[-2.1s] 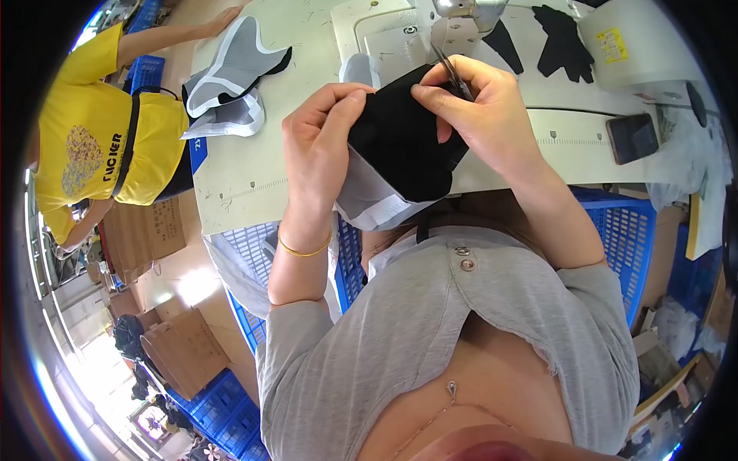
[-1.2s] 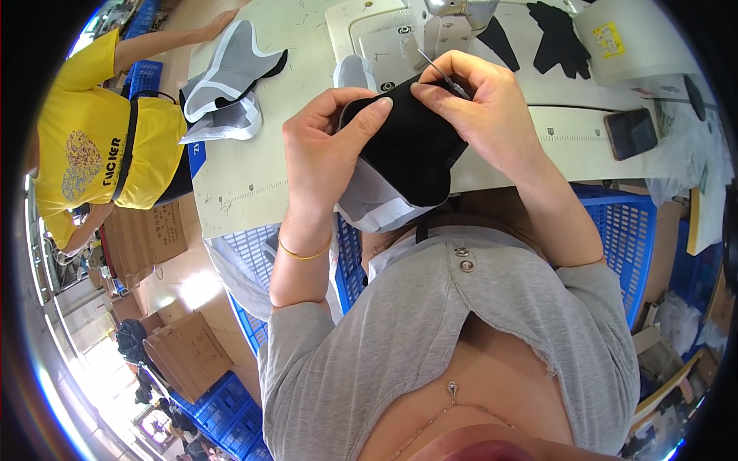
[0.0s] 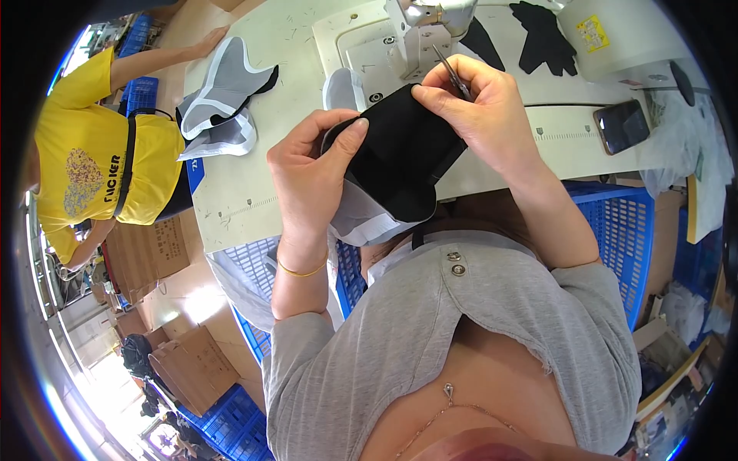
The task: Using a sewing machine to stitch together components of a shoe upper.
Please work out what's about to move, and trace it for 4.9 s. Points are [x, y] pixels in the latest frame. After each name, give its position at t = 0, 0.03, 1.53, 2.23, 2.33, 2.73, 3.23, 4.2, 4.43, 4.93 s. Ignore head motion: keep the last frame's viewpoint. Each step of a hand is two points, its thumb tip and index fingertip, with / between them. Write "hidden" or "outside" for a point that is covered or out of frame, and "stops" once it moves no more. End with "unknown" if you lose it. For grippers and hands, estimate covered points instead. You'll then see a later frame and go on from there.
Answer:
grey and black shoe upper: [383, 165] [383, 164] [318, 50] [348, 30] [359, 26] [348, 11] [357, 9] [365, 6] [364, 6] outside
metal thread snips: [453, 74] [454, 73] [459, 48] [457, 48] [471, 46] [470, 71] [469, 68] [474, 71] [469, 70] [464, 48]
left hand: [362, 123]/[358, 117] [362, 123]/[358, 116] outside outside [166, 27]/[163, 21] [401, 74]/[408, 41] [402, 67]/[408, 46] [401, 63]/[419, 43] [395, 61]/[416, 41] [391, 54]/[406, 23]
right hand: [420, 93]/[429, 98] [421, 92]/[429, 98] [407, 53]/[407, 50] [409, 54]/[414, 56] [424, 48]/[429, 52] [427, 65]/[411, 50] [414, 68]/[400, 56] [423, 72]/[404, 55] [415, 72]/[398, 59] [413, 48]/[394, 39]

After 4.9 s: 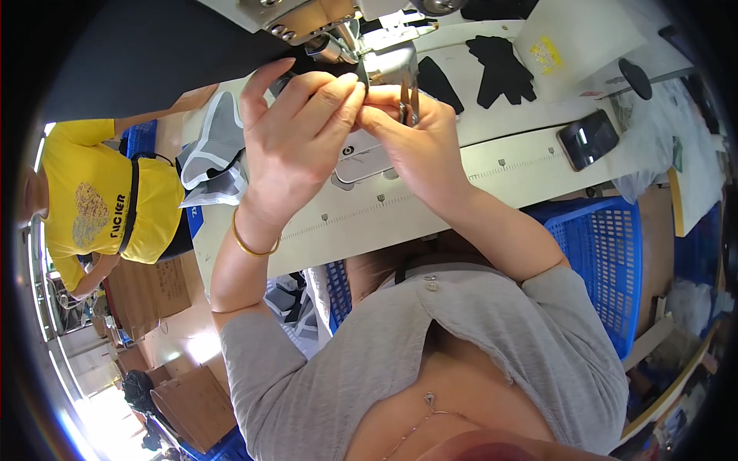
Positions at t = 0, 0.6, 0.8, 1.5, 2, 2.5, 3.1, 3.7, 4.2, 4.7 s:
grey and black shoe upper: [314, 67] [305, 62] [306, 61] [326, 89] [290, 116] [354, 201] [377, 215] [348, 234] [366, 213] [380, 220]
metal thread snips: [408, 101] [407, 94] [403, 96] [406, 101] [385, 149] [382, 150] [388, 169] [410, 173] [429, 122] [428, 143]
left hand: [347, 117]/[355, 89] [344, 110]/[355, 80] [344, 110]/[351, 79] [314, 94]/[317, 60] [262, 99]/[248, 85] [334, 194]/[324, 159] [363, 201]/[350, 133] [322, 194]/[329, 177] [343, 186]/[345, 176] [358, 181]/[360, 163]
right hand: [365, 109]/[350, 102] [362, 105]/[350, 98] [362, 106]/[346, 100] [375, 105]/[353, 92] [353, 164]/[331, 155] [369, 173]/[358, 159] [364, 191]/[365, 174] [395, 205]/[370, 166] [390, 135]/[379, 141] [393, 166]/[389, 166]

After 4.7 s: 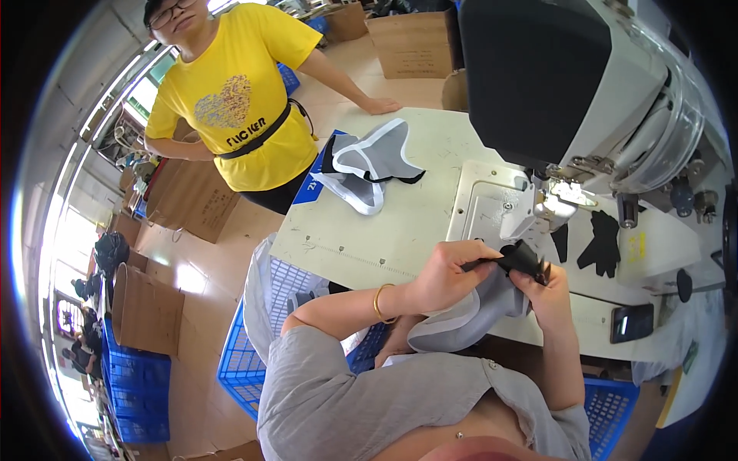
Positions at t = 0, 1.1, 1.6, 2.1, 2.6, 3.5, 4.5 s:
grey and black shoe upper: [482, 302] [486, 299] [487, 300] [490, 293] [486, 292] [490, 241] [514, 244]
metal thread snips: [543, 271] [517, 295] [516, 290] [530, 295] [533, 296] [568, 241] [558, 240]
left hand: [487, 267]/[497, 256] [499, 285]/[498, 276] [488, 274]/[488, 261] [489, 259]/[490, 254] [494, 250]/[496, 246] [524, 184]/[524, 189] [520, 241]/[531, 223]
right hand: [514, 272]/[510, 270] [508, 292]/[508, 283] [504, 295]/[503, 278] [510, 287]/[512, 279] [511, 287]/[512, 279] [548, 227]/[539, 235] [542, 225]/[529, 231]

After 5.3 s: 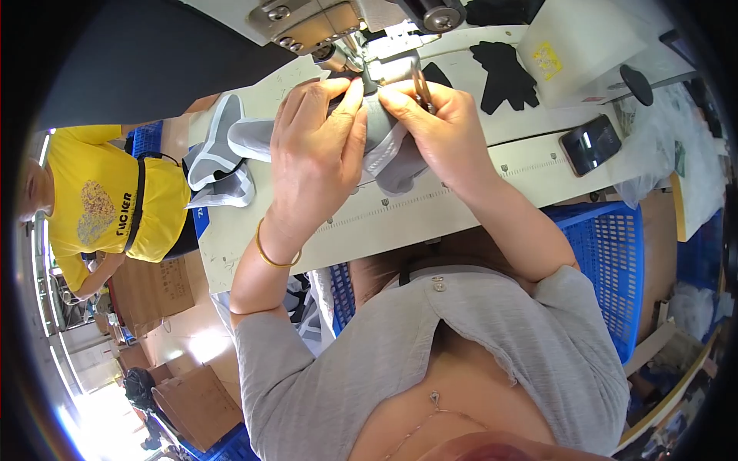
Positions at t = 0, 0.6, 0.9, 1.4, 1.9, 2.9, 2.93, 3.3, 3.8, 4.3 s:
grey and black shoe upper: [367, 133] [367, 131] [373, 131] [375, 124] [374, 117] [354, 210] [358, 212] [382, 215] [395, 238] [380, 214]
metal thread snips: [422, 90] [427, 101] [433, 102] [434, 93] [438, 84] [396, 176] [397, 179] [433, 193] [440, 150] [439, 162]
left hand: [360, 114]/[359, 92] [361, 98]/[368, 82] [366, 97]/[365, 86] [358, 108]/[366, 88] [377, 116]/[370, 84] [342, 203]/[342, 199] [346, 202]/[346, 201] [373, 205]/[352, 186] [402, 221]/[389, 223] [373, 197]/[378, 187]
right hand: [389, 97]/[377, 106] [395, 105]/[401, 118] [395, 107]/[396, 120] [397, 95]/[392, 104] [400, 89]/[399, 100] [382, 205]/[383, 191] [385, 206]/[387, 192] [431, 226]/[431, 208] [406, 169]/[405, 146] [410, 180]/[402, 174]

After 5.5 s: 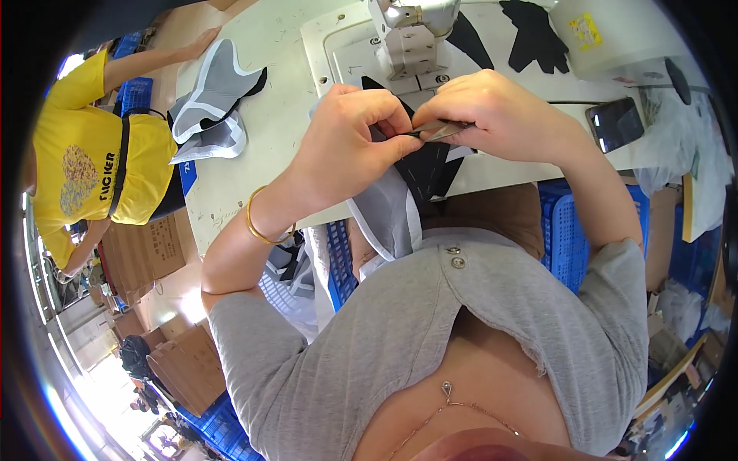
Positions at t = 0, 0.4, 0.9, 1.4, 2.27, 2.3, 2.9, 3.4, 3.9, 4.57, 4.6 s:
grey and black shoe upper: [398, 179] [395, 159] [397, 144] [398, 166] [325, 52] [326, 50] [323, 39] [309, 16] [303, 11] [278, 11] [278, 10]
metal thread snips: [444, 129] [464, 141] [469, 139] [468, 150] [463, 39] [464, 38] [461, 38] [462, 38] [457, 27] [447, 40] [447, 40]
left hand: [410, 146]/[400, 136] [378, 131]/[361, 121] [406, 148]/[403, 143] [410, 151]/[405, 120] [357, 1]/outside outside [315, 1]/outside [358, 68]/[372, 28] [392, 50]/[399, 22] [374, 25]/[389, 3] [376, 26]/[394, 5]
right hand: [445, 135]/[436, 124] [462, 137]/[454, 127] [463, 147]/[459, 136] [465, 146]/[457, 136] [415, 36]/[405, 45] [416, 33]/[406, 43] [414, 31]/[403, 44] [417, 31]/[404, 44] [417, 23]/[398, 39] [413, 35]/[389, 33] [412, 34]/[388, 32]

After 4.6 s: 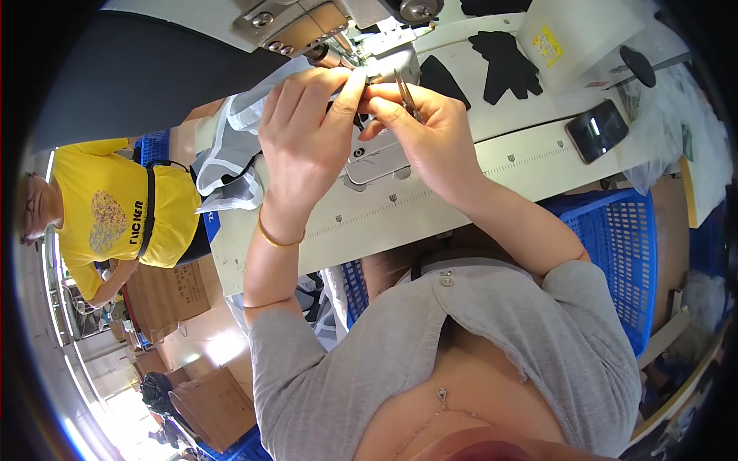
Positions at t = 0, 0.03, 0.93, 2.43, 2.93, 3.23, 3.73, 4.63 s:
grey and black shoe upper: [271, 95] [271, 94] [279, 88] [294, 82] [346, 234] [356, 244] [369, 243] [386, 192]
metal thread snips: [408, 98] [408, 98] [400, 105] [445, 131] [360, 191] [398, 170] [393, 191] [394, 145]
left hand: [348, 96]/[354, 77] [349, 97]/[358, 78] [348, 98]/[354, 81] [340, 83]/[342, 68] [314, 187]/[319, 185] [340, 190]/[350, 193] [373, 191]/[382, 196] [349, 182]/[333, 171]
right hand: [378, 100]/[361, 100] [377, 100]/[360, 99] [376, 119]/[352, 108] [416, 128]/[392, 123] [345, 209]/[351, 193] [375, 178]/[383, 171] [403, 207]/[399, 181] [379, 160]/[391, 165]

